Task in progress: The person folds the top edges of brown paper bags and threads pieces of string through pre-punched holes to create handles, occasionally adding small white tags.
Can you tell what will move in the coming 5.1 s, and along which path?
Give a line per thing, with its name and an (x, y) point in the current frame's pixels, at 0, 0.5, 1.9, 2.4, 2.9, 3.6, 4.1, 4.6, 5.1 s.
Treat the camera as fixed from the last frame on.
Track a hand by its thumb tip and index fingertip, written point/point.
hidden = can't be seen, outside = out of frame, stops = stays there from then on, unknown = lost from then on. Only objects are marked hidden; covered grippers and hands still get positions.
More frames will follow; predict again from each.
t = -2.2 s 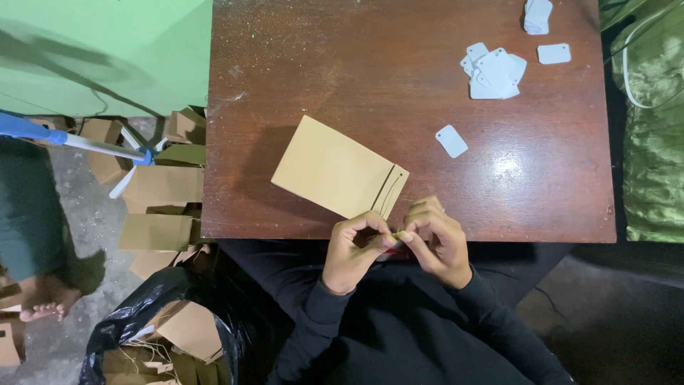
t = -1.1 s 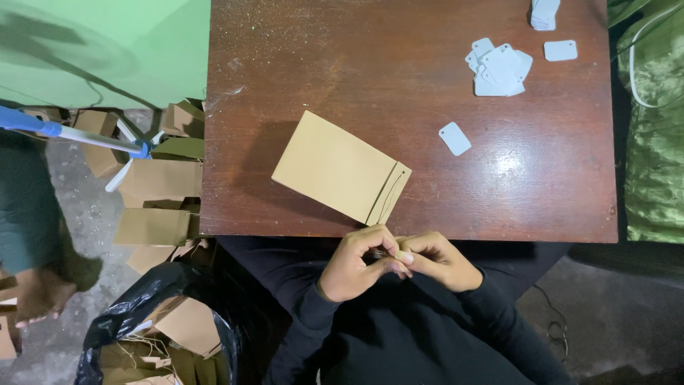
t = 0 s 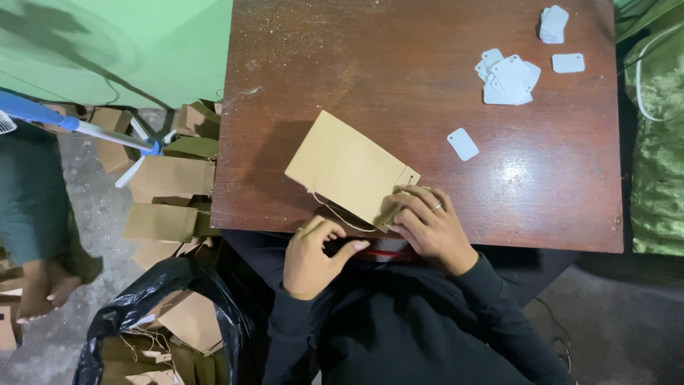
brown paper bag: (351, 170) (376, 169) (352, 174) (310, 199) (339, 166) (375, 167) (510, 140) (504, 140) (435, 179)
twine string handle: (340, 217) (394, 237) (413, 220) (388, 244) (368, 240) (391, 268) (405, 244) (402, 239) (385, 254)
left hand: (362, 244)/(342, 238) (369, 233)/(348, 225) (387, 249)/(365, 245) (386, 244)/(374, 257) (365, 230)/(366, 239) (350, 241)/(357, 247) (374, 249)/(369, 262) (392, 255)/(391, 258) (365, 247)/(373, 237)
right hand: (389, 224)/(399, 221) (438, 216)/(430, 226) (426, 210)/(422, 218) (398, 251)/(403, 258) (361, 269)/(367, 263) (415, 246)/(426, 195) (458, 210)/(457, 193) (464, 195)/(443, 188) (420, 237)/(420, 225)

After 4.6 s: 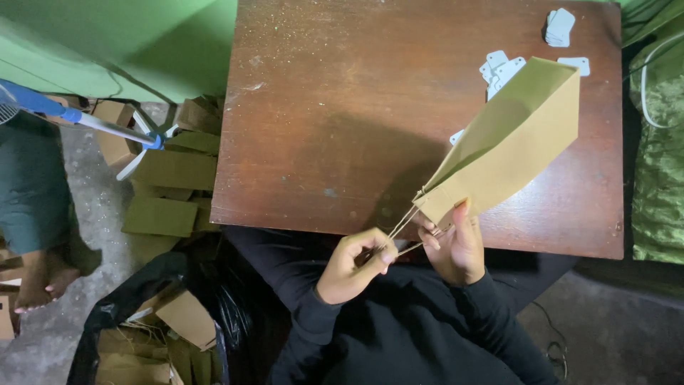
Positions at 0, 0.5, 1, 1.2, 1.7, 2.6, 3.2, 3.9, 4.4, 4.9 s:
brown paper bag: (511, 139) (443, 176) (124, 134) (89, 186) (188, 174) (172, 162) stops
brown paper bag: hidden hidden hidden hidden hidden hidden hidden hidden (203, 156) (381, 129)
twine string handle: (404, 237) (387, 252) (249, 213) (179, 216) hidden hidden hidden hidden hidden hidden
twine string handle: hidden hidden hidden hidden hidden hidden hidden hidden (316, 227) (412, 211)
left hand: (393, 253)/(392, 256) (366, 244)/(375, 235) (196, 217)/(209, 238) (128, 227)/(141, 237) (195, 186)/(195, 194) (174, 311)/(158, 317) (208, 297)/(180, 310) unknown
right hand: (467, 195)/(446, 187) (421, 236)/(422, 224) (395, 227)/(389, 220) (387, 232)/(381, 228) (384, 230)/(379, 227) (371, 221)/(369, 219) (378, 217)/(375, 216) (432, 171)/(441, 158) (460, 139)/(473, 130) (449, 138)/(469, 122)

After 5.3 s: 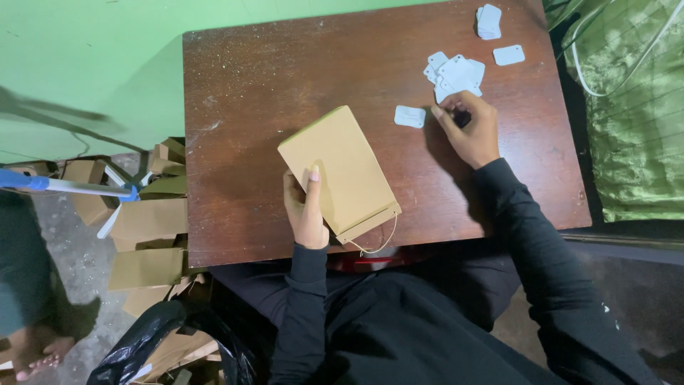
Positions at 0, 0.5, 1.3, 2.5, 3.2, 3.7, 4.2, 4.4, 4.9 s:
brown paper bag: (340, 173) (341, 176) (341, 176) (360, 170) (392, 155) (364, 181) (382, 181) stops
small white tag: (409, 117) (409, 116) (427, 95) hidden hidden hidden hidden hidden hidden
small white tag: hidden hidden hidden hidden (345, 241) (338, 255) (345, 253) (345, 253) hidden
twine string handle: (383, 246) (381, 250) (382, 250) (385, 254) (347, 224) (353, 233) (356, 217) stops
left hand: (316, 167)/(310, 162) (316, 170)/(310, 164) (314, 172)/(308, 165) (344, 195)/(324, 173) (331, 223)/(332, 231) (328, 216)/(325, 211) (352, 210)/(347, 203) (350, 206)/(346, 202) (358, 224)/(354, 218)
right hand: (434, 114)/(440, 108) (406, 121)/(415, 107) (425, 101)/(426, 89) (390, 182)/(392, 162) (422, 163)/(421, 157) (382, 199)/(382, 191) (364, 223)/(358, 209) (361, 222)/(357, 216) (361, 219)/(363, 218)

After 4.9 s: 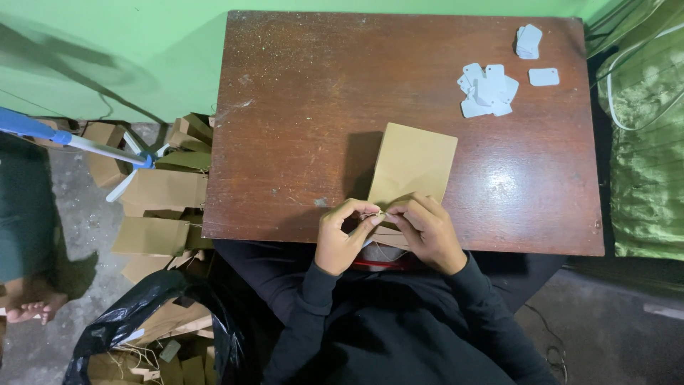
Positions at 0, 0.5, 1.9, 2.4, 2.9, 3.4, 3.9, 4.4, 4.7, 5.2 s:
twine string handle: (382, 215) (383, 218) (379, 215) (377, 219) (375, 225) (375, 228) (373, 232) (371, 230) (371, 231) (371, 225)
left hand: (383, 218)/(380, 212) (383, 219)/(380, 213) (373, 214)/(379, 212) (371, 214)/(374, 218) (374, 216)/(373, 221) (374, 218)/(375, 225) (369, 221)/(370, 228) (365, 227)/(370, 230) (363, 226)/(367, 232) (362, 223)/(369, 222)
right hand: (387, 214)/(389, 213) (389, 217)/(389, 214) (386, 218)/(385, 216) (383, 221)/(384, 217) (374, 230)/(380, 223) stops

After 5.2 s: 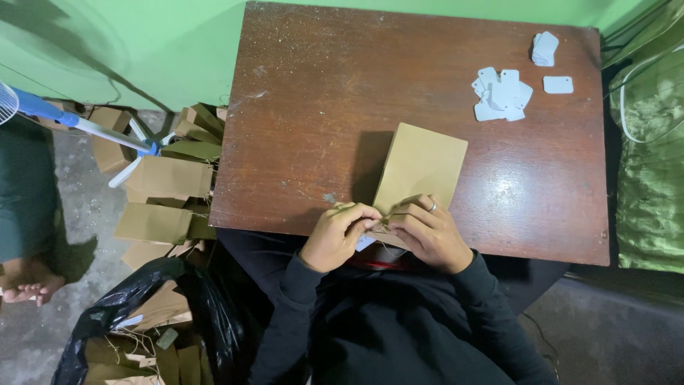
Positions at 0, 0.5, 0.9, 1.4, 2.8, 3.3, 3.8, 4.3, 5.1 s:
brown paper bag: (421, 179) (421, 179) (421, 179) (421, 179) (417, 177) (418, 178) (420, 176) (422, 167) (420, 146)
twine string handle: (383, 221) (382, 226) (380, 225) (384, 228) (336, 211) (332, 213) (338, 206) (333, 202) (354, 171)
left hand: (375, 219)/(381, 219) (375, 224)/(380, 226) (372, 219)/(378, 223) (390, 229)/(383, 226) (322, 197)/(310, 183) (308, 198)/(297, 191) (316, 200)/(294, 181) (375, 253)/(367, 236) (382, 249)/(376, 251)
right hand: (389, 225)/(390, 225) (387, 227)/(388, 225) (387, 225)/(388, 222) (390, 223)/(386, 223) (380, 227)/(388, 225) (377, 238)/(378, 221) (404, 250)/(365, 226) (399, 228)/(375, 212) (387, 203)/(380, 197)

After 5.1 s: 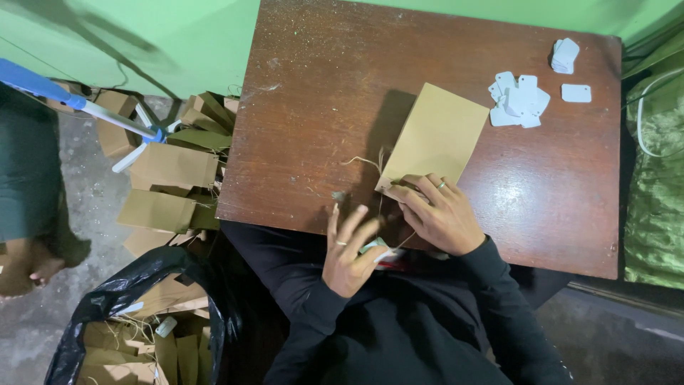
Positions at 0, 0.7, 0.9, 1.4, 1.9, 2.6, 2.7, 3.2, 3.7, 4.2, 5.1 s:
brown paper bag: (435, 144) (431, 150) (431, 153) (420, 155) (415, 154) (409, 152) (409, 152) (408, 149) (410, 149) (410, 150) (426, 147)
small white tag: (377, 249) (393, 253) (396, 257) (385, 247) (394, 254) (371, 238) (370, 230) (397, 226) (397, 226) (397, 226) (428, 236)
twine string handle: (369, 166) (369, 181) (372, 182) (368, 186) (365, 186) (359, 185) (357, 184) (363, 209) (365, 203) (360, 195) (378, 192)
left hand: (393, 246)/(386, 248) (395, 248)/(400, 248) (396, 252)/(399, 251) (400, 255)/(387, 235) (407, 254)/(401, 256) (375, 238)/(375, 234) (371, 230)/(373, 225) (353, 207)/(355, 204) (354, 202)/(356, 208) (341, 201)/(339, 201) (346, 194)/(350, 199)
right hand: (400, 200)/(394, 194) (405, 245)/(405, 241) (405, 247)/(417, 243) (404, 232)/(413, 233) (414, 218)/(401, 217) (395, 225)/(395, 214) (392, 224)/(395, 213) (399, 232)/(390, 216) (396, 228)/(393, 213) (397, 212)/(396, 210) (422, 208)/(427, 210)

